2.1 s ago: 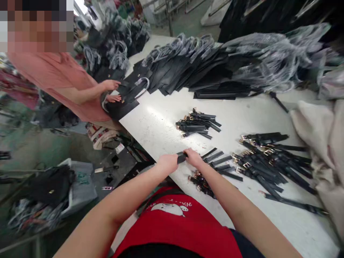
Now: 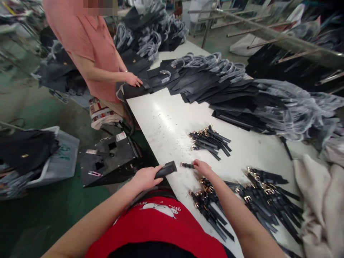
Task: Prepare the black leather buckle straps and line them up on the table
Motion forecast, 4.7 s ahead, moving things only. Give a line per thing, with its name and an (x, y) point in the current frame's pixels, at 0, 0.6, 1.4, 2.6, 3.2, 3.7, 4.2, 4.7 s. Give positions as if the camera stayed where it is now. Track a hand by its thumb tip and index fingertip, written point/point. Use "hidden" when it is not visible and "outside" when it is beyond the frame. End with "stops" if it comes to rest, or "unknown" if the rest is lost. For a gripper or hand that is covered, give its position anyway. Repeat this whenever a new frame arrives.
black handheld thread trimmer with hose: (166, 170) (176, 170) (187, 163) (190, 164) (183, 165) (169, 172) (171, 175) (174, 176)
left hand: (162, 180)/(163, 167) (176, 178)/(174, 169) (185, 168)/(182, 164) (187, 170)/(183, 163) (180, 172)/(177, 166) (166, 181)/(164, 171) (169, 185)/(168, 175) (170, 187)/(169, 176)
right hand: (196, 165)/(194, 165) (191, 168)/(190, 165) (195, 168)/(195, 165) (198, 169)/(194, 165) (197, 169)/(194, 166) (192, 171)/(191, 169) stops

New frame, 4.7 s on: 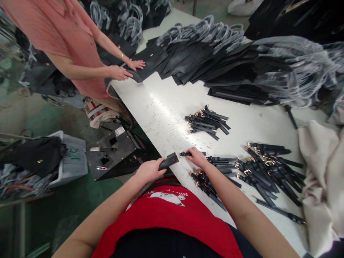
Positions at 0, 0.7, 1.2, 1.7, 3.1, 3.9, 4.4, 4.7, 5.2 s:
black handheld thread trimmer with hose: (168, 161) (168, 163) (167, 163) (167, 163) (168, 162) (169, 164) (170, 164) (171, 160) (182, 153)
left hand: (166, 171)/(164, 162) (165, 172)/(164, 162) (165, 172)/(163, 163) (164, 172)/(163, 163) (165, 172)/(164, 162) (166, 173)/(165, 163) (166, 174)/(165, 163) (170, 168)/(168, 160) (179, 159)/(177, 153)
right hand: (188, 157)/(187, 153) (189, 157)/(187, 153) (188, 158)/(187, 153) (188, 156)/(186, 152) (187, 149)/(187, 150) (185, 153)/(186, 153) (186, 148)/(187, 148) (193, 152)/(191, 149) (194, 153)/(192, 151)

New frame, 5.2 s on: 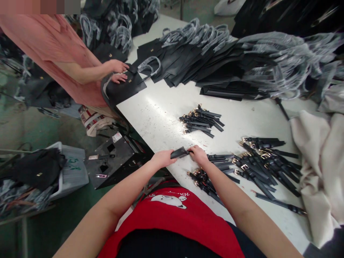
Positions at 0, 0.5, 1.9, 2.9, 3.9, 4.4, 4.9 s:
black handheld thread trimmer with hose: (178, 153) (183, 154) (170, 149) (161, 151) (177, 152) (178, 152) (163, 157)
black leather buckle strap: hidden hidden hidden (194, 128) (189, 149) (189, 150) (186, 150)
left hand: (176, 160)/(173, 154) (178, 162)/(176, 156) (171, 156)/(167, 151) (159, 159)/(158, 152) (176, 158)/(172, 153) (176, 158)/(172, 154) (161, 165)/(158, 158)
right hand: (191, 153)/(189, 151) (191, 153)/(189, 150) (191, 152)/(190, 148) (195, 129)/(194, 126) (191, 150)/(187, 148) (191, 148)/(188, 148) (187, 153)/(187, 151)

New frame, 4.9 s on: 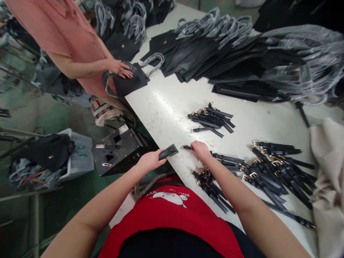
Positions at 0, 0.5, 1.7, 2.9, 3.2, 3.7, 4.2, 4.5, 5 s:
black handheld thread trimmer with hose: (168, 152) (168, 158) (179, 150) (176, 151) (180, 151) (173, 146) (174, 151) (173, 148) (174, 146)
black leather buckle strap: (191, 148) (189, 150) (193, 150) (190, 150) (192, 150) (190, 148) (224, 152) hidden hidden
black leather buckle strap: (207, 130) (207, 130) (207, 130) (207, 130) (207, 130) (207, 130) (207, 130) (205, 129) (191, 143)
left hand: (165, 160)/(163, 152) (165, 167)/(164, 158) (176, 157)/(175, 151) (174, 158)/(173, 152) (176, 158)/(176, 152) (171, 154)/(170, 146) (171, 159)/(170, 150) (169, 156)/(169, 147) (172, 153)/(172, 147)
right hand: (192, 150)/(192, 149) (188, 153)/(189, 147) (194, 153)/(191, 149) (190, 153)/(189, 148) (191, 153)/(190, 148) (192, 149)/(189, 146) (220, 147)/(217, 142) (200, 130)/(199, 127) (190, 145)/(189, 141)

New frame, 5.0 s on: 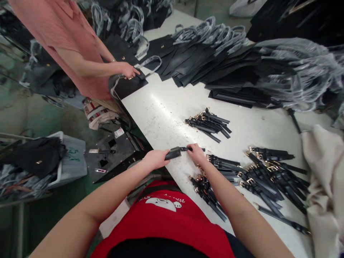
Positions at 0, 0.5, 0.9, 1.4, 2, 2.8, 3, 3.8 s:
black handheld thread trimmer with hose: (173, 153) (183, 149) (167, 156) (162, 163) (170, 160) (184, 151) (179, 148) (184, 151)
left hand: (171, 161)/(170, 154) (179, 156)/(177, 151) (164, 164)/(163, 156) (159, 172)/(158, 163) (168, 169)/(166, 161) (181, 157)/(177, 152) (177, 154)/(174, 149) (184, 157)/(181, 153)

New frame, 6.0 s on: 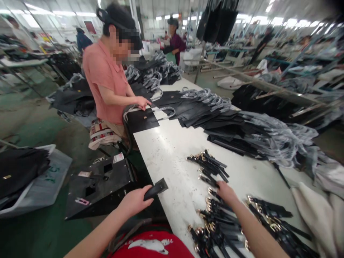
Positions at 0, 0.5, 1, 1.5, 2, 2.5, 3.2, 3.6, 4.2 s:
black handheld thread trimmer with hose: (156, 190) (157, 194) (158, 198) (175, 200) (185, 185) (183, 177) (175, 193) (183, 193) (178, 192)
black leather buckle strap: (216, 185) (208, 186) (199, 188) (191, 190) (192, 186) (192, 186) (190, 192) stops

